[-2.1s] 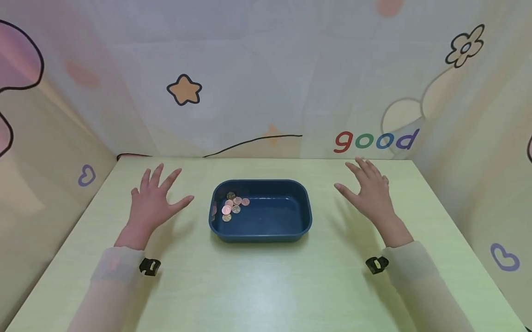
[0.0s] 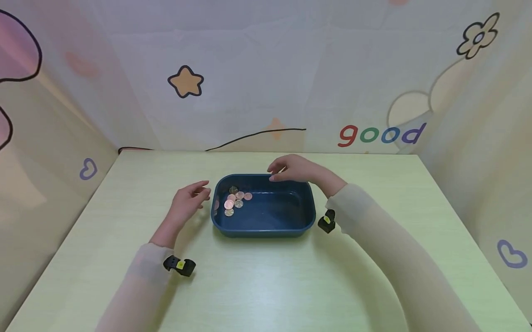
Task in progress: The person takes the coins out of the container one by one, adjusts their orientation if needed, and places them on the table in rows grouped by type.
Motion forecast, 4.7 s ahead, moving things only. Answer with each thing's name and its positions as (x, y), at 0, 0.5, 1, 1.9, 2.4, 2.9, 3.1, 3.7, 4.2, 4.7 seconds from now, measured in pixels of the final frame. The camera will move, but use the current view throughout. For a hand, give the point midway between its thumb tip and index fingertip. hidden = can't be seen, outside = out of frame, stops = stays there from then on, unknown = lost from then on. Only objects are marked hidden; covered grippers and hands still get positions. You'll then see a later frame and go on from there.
copper coin: (249, 196) (249, 196) (249, 196) (249, 196) (246, 203) (248, 205) (249, 207) (247, 189) (259, 176) (286, 181)
right hand: (273, 175) (261, 181) (256, 188) (252, 196) (250, 199) (252, 202) (252, 201) (253, 186) (264, 174) (289, 178)

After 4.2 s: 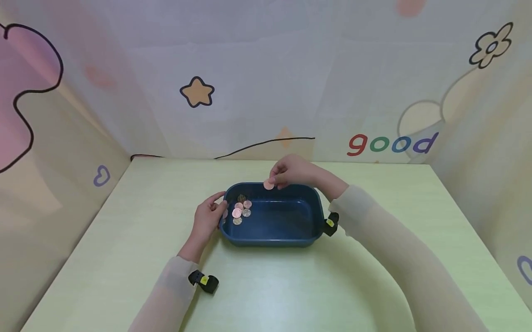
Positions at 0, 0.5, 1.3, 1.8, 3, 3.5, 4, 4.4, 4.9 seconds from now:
copper coin: (269, 184) (295, 189) (323, 197) (329, 203) (328, 211) stops
right hand: (273, 182) (298, 186) (324, 193) (329, 200) (328, 207) (328, 208) (327, 208) (328, 196) (325, 174)

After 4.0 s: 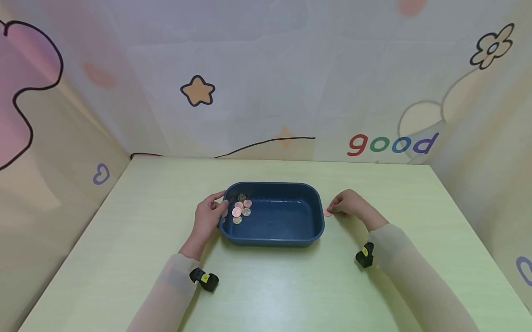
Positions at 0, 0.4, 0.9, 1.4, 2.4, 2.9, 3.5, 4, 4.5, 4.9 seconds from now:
right hand: (327, 208) (328, 196) (325, 174) (300, 177) (262, 194) (253, 205) (249, 208) (248, 210) (252, 209) (253, 200)

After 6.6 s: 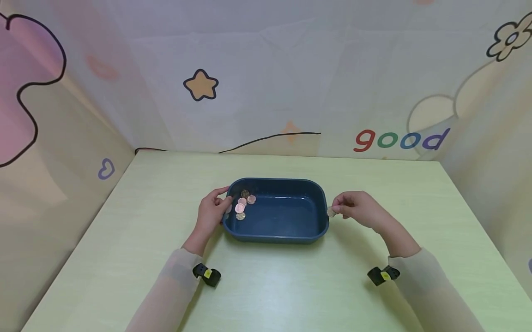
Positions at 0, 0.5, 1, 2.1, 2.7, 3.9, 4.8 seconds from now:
silver coin: (332, 211) (336, 222) (336, 229) stops
right hand: (331, 207) (335, 217) (336, 223) (336, 223) (337, 214) (290, 174) (252, 195)

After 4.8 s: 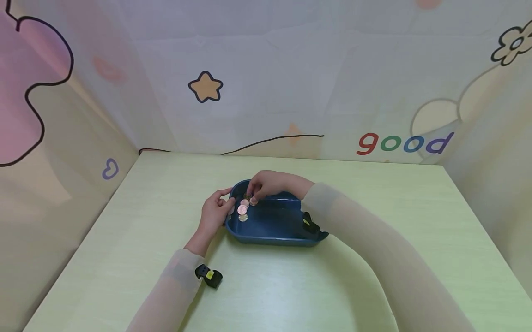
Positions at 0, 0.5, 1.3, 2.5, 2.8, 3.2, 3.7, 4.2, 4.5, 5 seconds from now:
shiny copper coin: (242, 209) (242, 209) (241, 210) (243, 209) (251, 195) (266, 180) (291, 183) (321, 191) (334, 197) (348, 207)
right hand: (254, 196) (249, 205) (246, 207) (250, 203) (256, 190) (270, 177) (294, 180) (322, 187) (334, 193) (346, 202)

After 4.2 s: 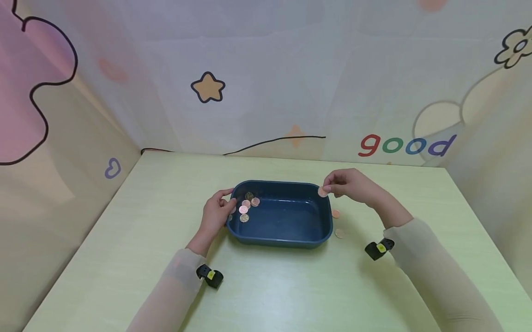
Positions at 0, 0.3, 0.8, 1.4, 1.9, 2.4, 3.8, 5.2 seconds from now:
shiny copper coin: (322, 192) (336, 199) (349, 208) (353, 213) (354, 213) (353, 214) (353, 214) hidden
right hand: (323, 188) (335, 195) (348, 203) (351, 208) (352, 209) (352, 210) (353, 193) (270, 182)

